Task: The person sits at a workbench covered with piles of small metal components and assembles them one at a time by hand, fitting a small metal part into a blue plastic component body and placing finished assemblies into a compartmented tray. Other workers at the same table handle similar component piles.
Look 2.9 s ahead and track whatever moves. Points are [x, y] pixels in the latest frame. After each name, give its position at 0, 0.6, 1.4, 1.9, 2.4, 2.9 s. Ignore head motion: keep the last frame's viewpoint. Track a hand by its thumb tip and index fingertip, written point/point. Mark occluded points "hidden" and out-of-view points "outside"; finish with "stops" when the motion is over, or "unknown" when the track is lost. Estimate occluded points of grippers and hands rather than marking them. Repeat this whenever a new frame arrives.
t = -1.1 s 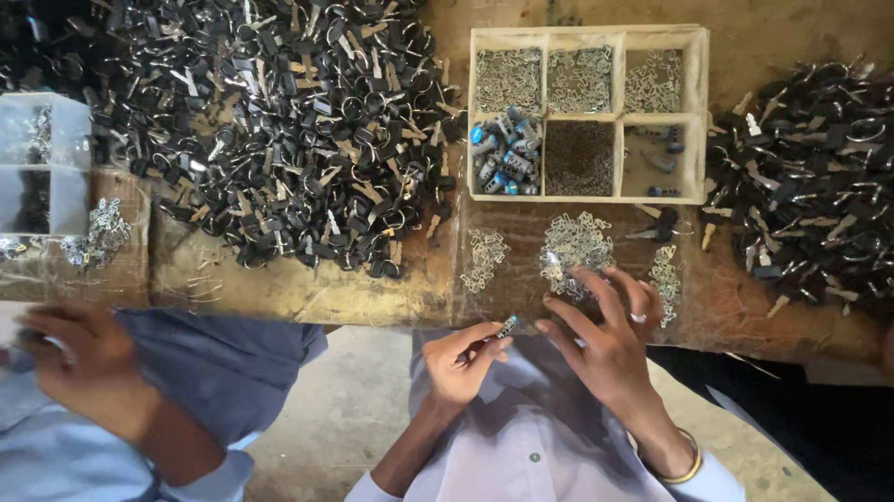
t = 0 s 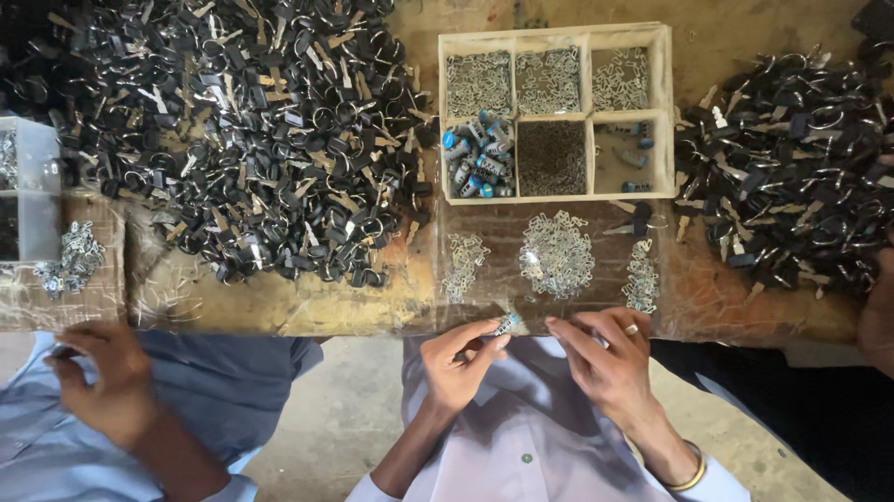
blue-tipped metal lock cylinder: [507, 323] [505, 324] [493, 325] [495, 327] [511, 355] [516, 342]
black-headed key with ring: [465, 354] [469, 359] [452, 357] [507, 343] [583, 324] [692, 296]
left hand: [501, 341]/[494, 324] [491, 344]/[492, 323] [482, 340]/[482, 324] [487, 340]/[481, 324] [498, 363]/[506, 353] [501, 344]/[509, 331]
right hand: [561, 334]/[554, 320] [515, 337]/[519, 316] [542, 336]/[535, 327] [502, 339]/[510, 331] [514, 375]/[524, 353] [695, 298]/[706, 278]

